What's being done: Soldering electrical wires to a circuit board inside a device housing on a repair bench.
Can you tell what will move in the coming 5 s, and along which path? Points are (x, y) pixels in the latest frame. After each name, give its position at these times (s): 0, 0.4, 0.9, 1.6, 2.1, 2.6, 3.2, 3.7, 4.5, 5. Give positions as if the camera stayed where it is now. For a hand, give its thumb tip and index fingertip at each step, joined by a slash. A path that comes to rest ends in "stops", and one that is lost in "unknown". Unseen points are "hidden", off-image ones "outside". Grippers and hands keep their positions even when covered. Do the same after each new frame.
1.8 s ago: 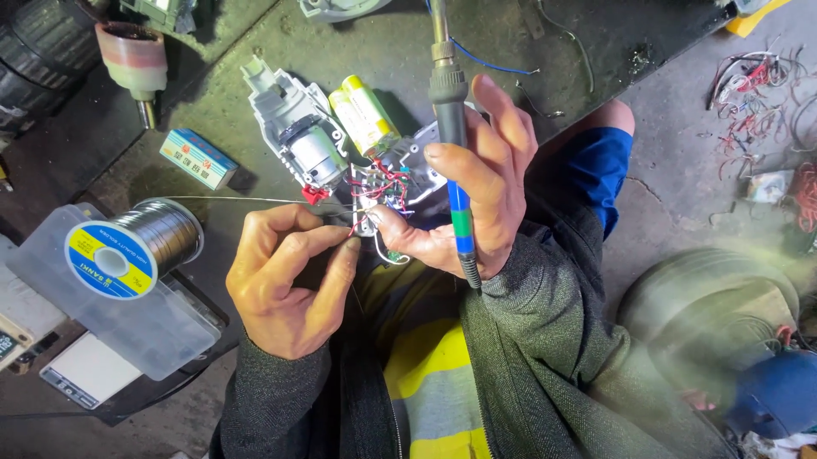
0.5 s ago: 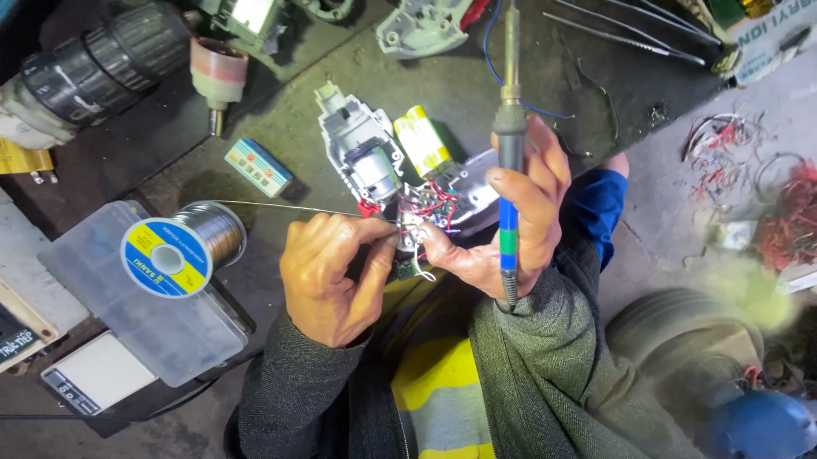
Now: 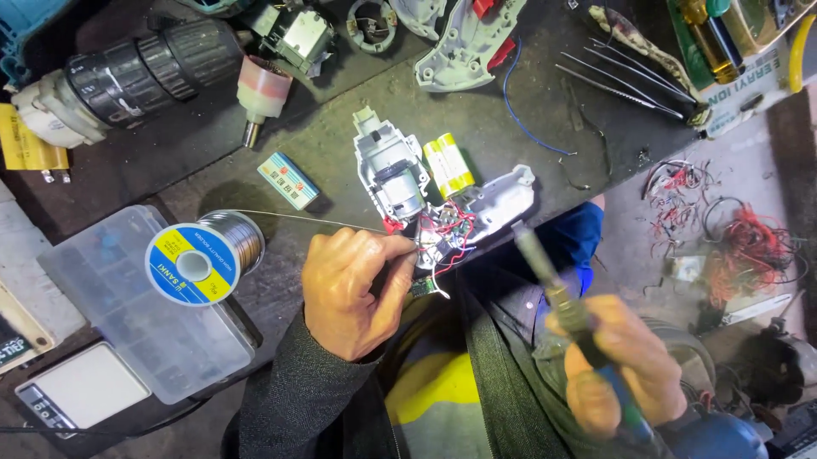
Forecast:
soldering iron with blue and green handle: (582, 337) (528, 351) (521, 342) (516, 342) (513, 342) (513, 344) (522, 352) (540, 355) hidden outside
left hand: (408, 252)/(411, 255) (410, 252)/(410, 257) (411, 254)/(413, 255) (410, 253)/(412, 258) (409, 253)/(414, 257) (409, 256)/(413, 258) (405, 259)/(406, 266) (384, 290)/(381, 287) (414, 349)/(389, 314) (383, 324)/(377, 302)
right hand: (592, 379)/(612, 337) (532, 365)/(529, 338) (522, 354)/(520, 327) (519, 359)/(518, 331) (512, 358)/(513, 332) (511, 359)/(512, 336) (532, 377)/(530, 345) (556, 385)/(553, 357) unknown

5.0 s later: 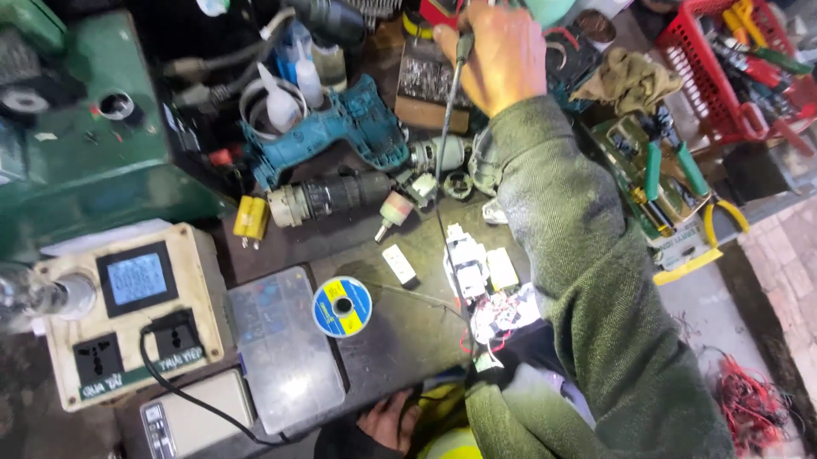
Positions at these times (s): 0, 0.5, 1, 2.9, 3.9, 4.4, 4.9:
soldering iron with blue and green handle: (465, 36) hidden hidden (480, 41) (480, 41) hidden hidden
yellow-handled wire cutters: (721, 214) (721, 214) (721, 214) (721, 214) (721, 214) (726, 199) (679, 246)
left hand: (416, 412)/(411, 391) outside (72, 407)/(41, 385) (412, 378)/(395, 355) (451, 336)/(452, 329) (473, 335)/(468, 316) (478, 335)/(481, 333)
right hand: (438, 28)/(465, 39) (462, 88)/(499, 85) (644, 263)/(667, 194) (715, 277)/(707, 279) outside (722, 214)/(741, 202) (745, 283)/(739, 291)

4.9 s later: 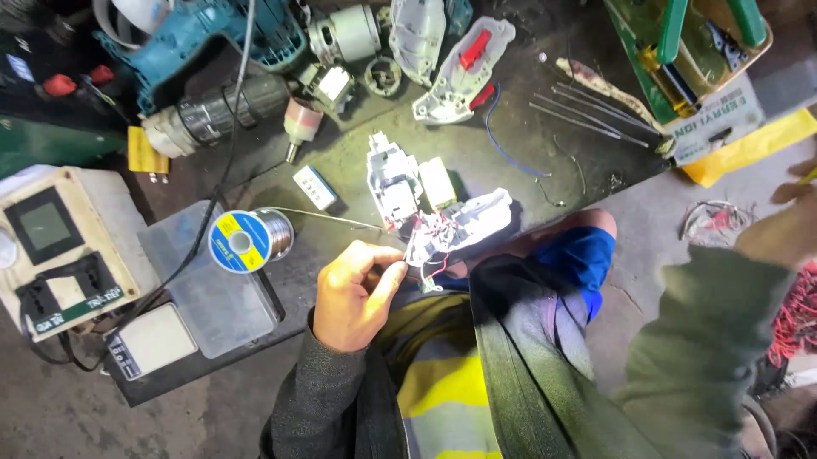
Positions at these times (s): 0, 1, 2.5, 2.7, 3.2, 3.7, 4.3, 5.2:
yellow-handled wire cutters: (704, 132) (483, 310) (482, 313) (482, 315) (557, 301) (491, 318) stops
small green circuit board with wires: (430, 286) (434, 287) (452, 291) stops
left hand: (400, 265)/(402, 264) (424, 292)/(427, 285) (458, 309)/(462, 310) (460, 311)/(463, 314) (448, 307)/(456, 301) (458, 307)/(465, 301) (465, 311)/(472, 306) (467, 312)/(471, 306)
right hand: (808, 174)/(797, 185) (471, 317)/(481, 279) (468, 308)/(478, 293) (467, 307)/(478, 298) (544, 289)/(549, 264) (481, 310)/(489, 289) (482, 309)/(491, 297) (483, 301)/(491, 296)

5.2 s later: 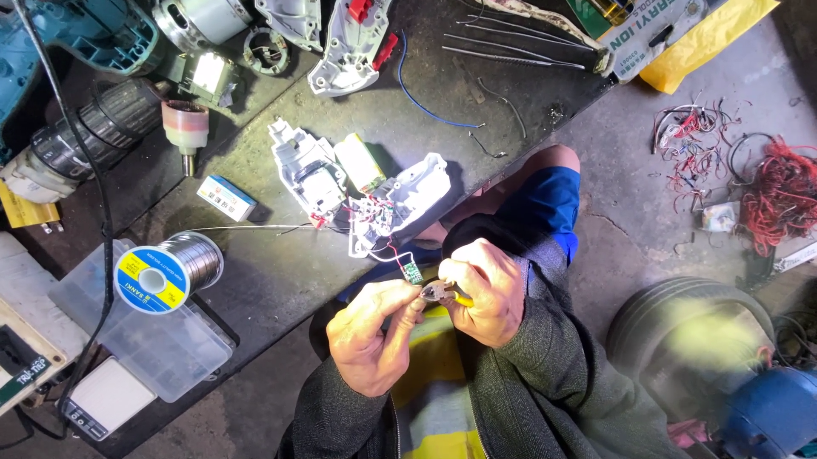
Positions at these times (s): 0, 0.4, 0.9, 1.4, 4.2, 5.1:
yellow-handled wire cutters: (449, 295) (447, 295) (483, 276) (526, 242) outside outside
small green circuit board with wires: (411, 272) (410, 283) (399, 280) (396, 284) (384, 288) (384, 291)
short black wire piece: (508, 105) (508, 105) (508, 105) (508, 105) hidden (507, 88)
left hand: (417, 299)/(419, 292) (433, 301)/(413, 309) (414, 289)/(396, 308) (373, 283)/(382, 292) (343, 302)/(349, 296) (353, 298)/(360, 288)
right hand: (435, 282)/(445, 273) (430, 293)/(439, 281) (460, 262)/(462, 270) (507, 233)/(498, 222) (643, 32)/(642, 34) (513, 119)/(498, 114)

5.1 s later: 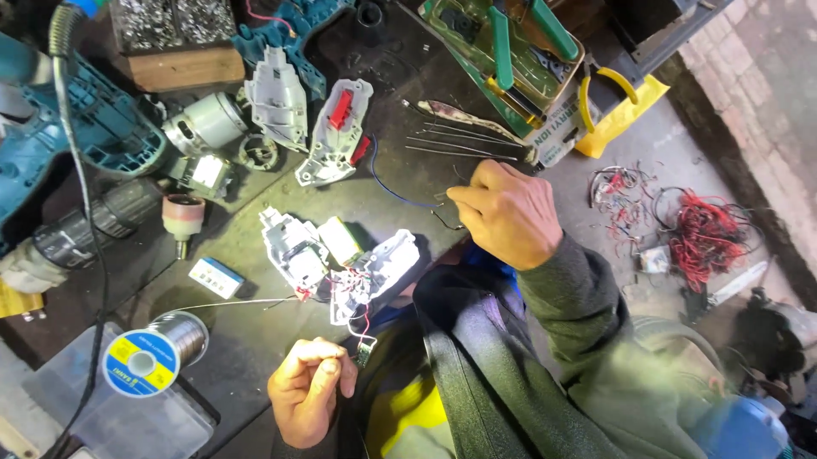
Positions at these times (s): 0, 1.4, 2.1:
short black wire piece: (457, 175) (480, 180) hidden
right hand: (464, 198)/(452, 194) (480, 225)/(478, 219) (521, 134)/(523, 151)

